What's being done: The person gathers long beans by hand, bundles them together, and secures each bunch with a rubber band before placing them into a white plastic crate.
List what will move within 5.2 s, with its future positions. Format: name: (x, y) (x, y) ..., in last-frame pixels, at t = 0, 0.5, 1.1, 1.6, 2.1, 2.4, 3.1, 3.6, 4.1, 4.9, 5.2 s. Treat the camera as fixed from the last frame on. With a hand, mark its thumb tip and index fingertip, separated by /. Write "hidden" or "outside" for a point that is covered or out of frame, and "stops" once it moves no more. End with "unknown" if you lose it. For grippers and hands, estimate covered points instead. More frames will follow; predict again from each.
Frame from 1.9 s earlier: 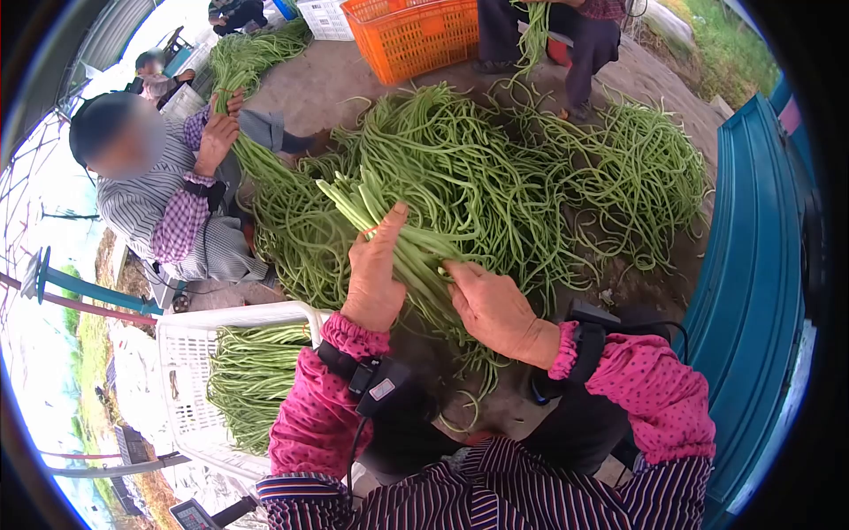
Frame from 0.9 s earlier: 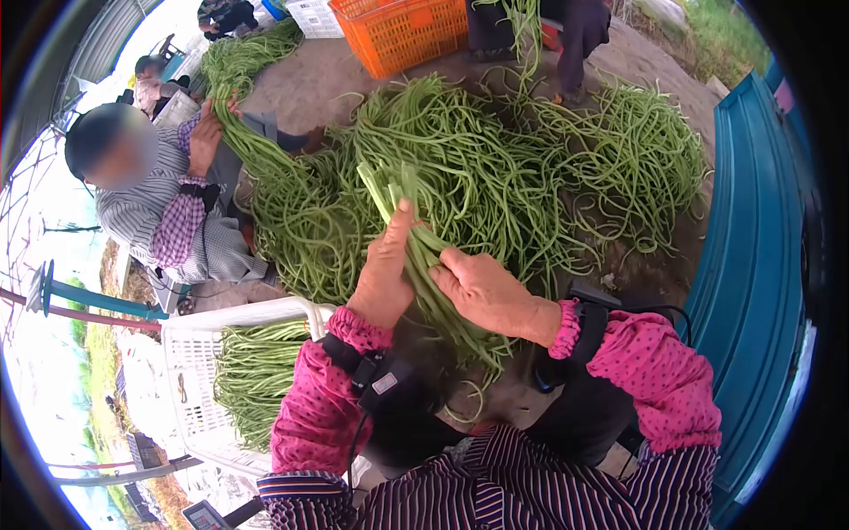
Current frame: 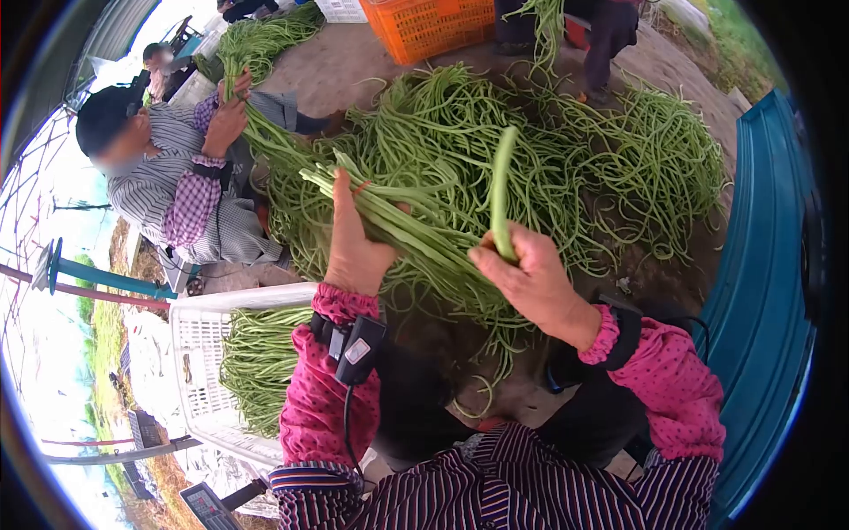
bunch of long beans with red rubber band: (411, 236) (430, 237) (437, 236) (448, 236) (430, 219) (413, 213) (388, 224) (412, 252) (435, 250) (423, 233) (437, 244)
few loose long beans: (501, 212) (462, 238) (507, 201) (509, 198) (474, 244) (467, 264) (600, 335) (713, 205) hidden hidden hidden
left hand: (337, 172)/(369, 186) (389, 189)/(423, 194) (425, 197)/(440, 183) (453, 214)/(443, 192) (445, 196)/(432, 188) (422, 198)/(412, 190) (394, 207)/(389, 203) (405, 206)/(398, 201) (396, 204)/(427, 191) (397, 207)/(410, 178) (413, 218)/(430, 186)
right hand: (474, 256)/(484, 255) (468, 275)/(473, 255) (479, 234)/(484, 243) (486, 222)/(492, 252) (467, 281)/(479, 296) (466, 304)/(477, 304) (542, 432)/(520, 425) unknown

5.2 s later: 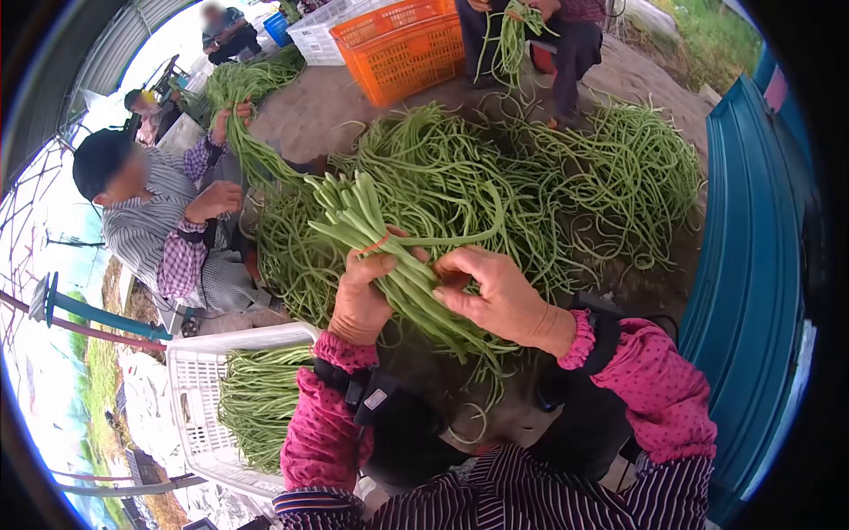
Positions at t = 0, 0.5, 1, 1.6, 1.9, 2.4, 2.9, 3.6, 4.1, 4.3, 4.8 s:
bunch of long beans with red rubber band: (409, 281) (415, 287) (395, 284) (361, 286) (380, 282) (370, 293) (394, 290) (397, 274) (449, 286) (444, 285) (406, 280)
single long bean: hidden (427, 270) (426, 285) (615, 80) hidden hidden hidden hidden hidden hidden hidden
single long bean: hidden hidden hidden hidden hidden hidden hidden (504, 262) (463, 222) (466, 218) (628, 135)
left hand: (385, 260)/(400, 230) (396, 261)/(408, 237) (364, 246)/(380, 228) (299, 249)/(328, 225) (333, 241)/(362, 221) (320, 263)/(354, 239) (357, 250)/(389, 230) (396, 252)/(401, 240) (463, 273)/(465, 257) (458, 268)/(460, 254) (396, 248)/(409, 243)
right hand: (442, 290)/(444, 279) (446, 284)/(450, 281) (450, 295)/(457, 304) (647, 99)/(653, 90) (505, 246)/(511, 236) (421, 328)/(425, 311) (430, 304)/(431, 314) (484, 192)/(473, 209) (472, 174)/(453, 183) (469, 200)/(458, 208) (643, 132)/(642, 126)

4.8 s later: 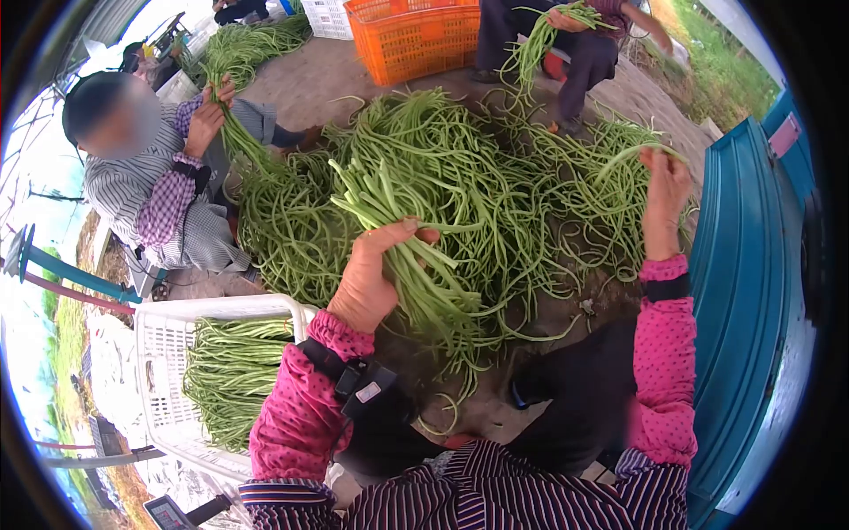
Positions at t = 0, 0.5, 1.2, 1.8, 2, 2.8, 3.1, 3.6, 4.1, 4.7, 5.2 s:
bunch of long beans with red rubber band: (409, 258) (425, 255) (418, 238) (416, 243) (416, 246) (417, 239) (414, 236) (415, 244) (413, 238) (418, 241) (400, 246)
left hand: (403, 223)/(415, 220) (397, 201)/(421, 203) (389, 211)/(414, 188) (386, 205)/(398, 198) (382, 204)/(398, 200) (386, 199)/(413, 196) (390, 199)/(412, 192) (391, 205)/(413, 199) (383, 195)/(401, 189) (398, 207)/(412, 200) (369, 197)/(383, 202)
right hand: (655, 149)/(653, 144) (501, 239)/(498, 238) (449, 271)/(448, 253) (456, 264)/(460, 256) (462, 257)/(465, 252) (468, 249)/(467, 256) (445, 265)/(461, 232) (469, 239)/(459, 242) (463, 251)/(472, 243) (452, 252)/(457, 260) (450, 272)/(466, 278)

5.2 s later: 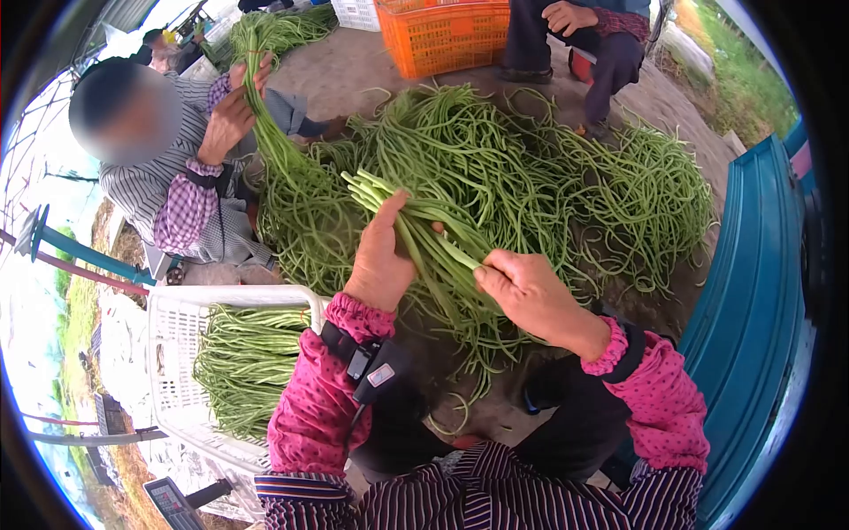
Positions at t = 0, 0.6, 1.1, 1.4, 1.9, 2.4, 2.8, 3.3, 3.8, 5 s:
bunch of long beans with red rubber band: (427, 245) (437, 209) (442, 228) (438, 228) (373, 211) (405, 218) (420, 236) (415, 228) (440, 235) (415, 258)
pair of long beans: (462, 257) (468, 211) (463, 209) (463, 225) (477, 289) (728, 112) hidden hidden hidden hidden
left hand: (398, 193)/(411, 198) (408, 181)/(431, 171) (424, 201)/(442, 195) (410, 191)/(433, 188) (321, 173)/(341, 167) (332, 173)/(380, 158) (350, 185)/(413, 168) (349, 181)/(407, 166) (418, 197)/(434, 183) (360, 256)/(430, 214)
right hand: (477, 276)/(493, 283) (465, 242)/(475, 241) (458, 238)/(467, 248) (460, 256)/(471, 265) (525, 332)/(518, 340) (727, 126)/(739, 112) (501, 247)/(508, 242) (466, 278)/(474, 258) (472, 264)/(477, 265) (470, 323)/(452, 269)

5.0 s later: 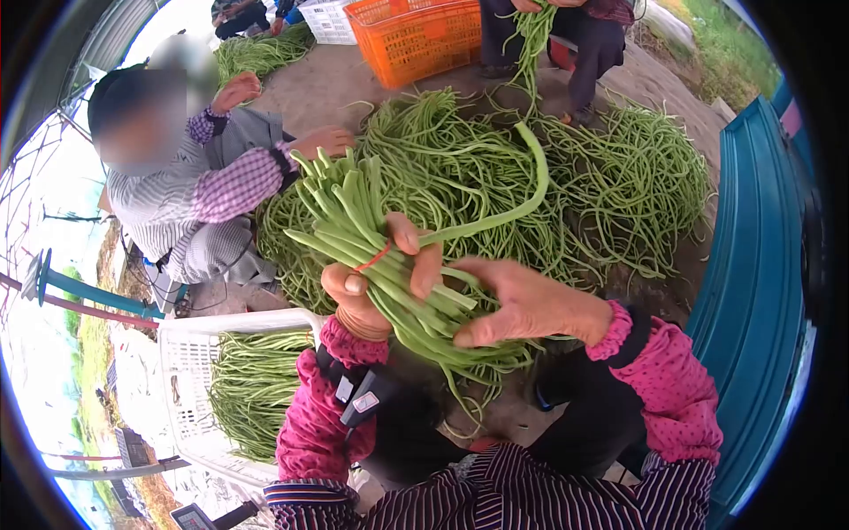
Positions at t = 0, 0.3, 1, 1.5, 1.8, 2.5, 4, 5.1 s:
bunch of long beans with red rubber band: (398, 281) (402, 256) (408, 246) (390, 257) (407, 250) (418, 262) (383, 256) (483, 268)
left hand: (343, 286)/(406, 237) (365, 237)/(423, 180) (361, 201)/(395, 185) (326, 210)/(376, 182) (362, 197)/(409, 195) (364, 208)/(403, 212) (308, 212)/(337, 205) (494, 296)/(513, 263)
right hand: (458, 339)/(439, 284) (432, 332)/(425, 305) (514, 230)/(513, 225) (453, 322)/(439, 286) (457, 302)/(474, 276) (489, 266)/(493, 260) (516, 381)/(517, 379) (469, 277)/(452, 249)

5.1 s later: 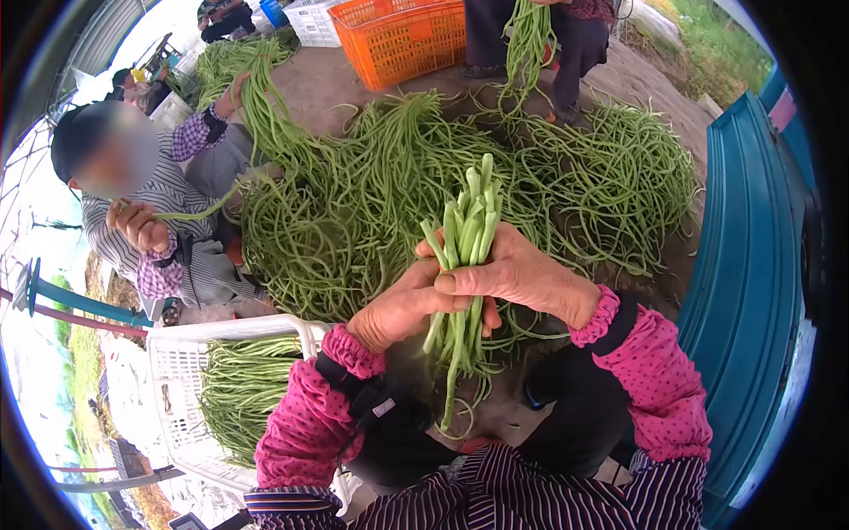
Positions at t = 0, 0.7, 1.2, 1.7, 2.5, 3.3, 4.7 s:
bunch of long beans with red rubber band: (462, 272) (504, 248) (500, 258) (502, 250) (486, 262) (437, 243) (432, 241)
left hand: (473, 300)/(493, 265) (494, 291)/(499, 269) (493, 286)/(499, 257) (485, 298)/(488, 239) (490, 289)/(490, 261) (421, 242)/(430, 222) (438, 247)/(429, 223)
right hand: (447, 282)/(431, 253) (488, 220)/(477, 217) (479, 240)/(471, 222) (481, 235)/(469, 230) (482, 197)/(472, 204) (482, 250)/(467, 253) (459, 282)/(457, 268)

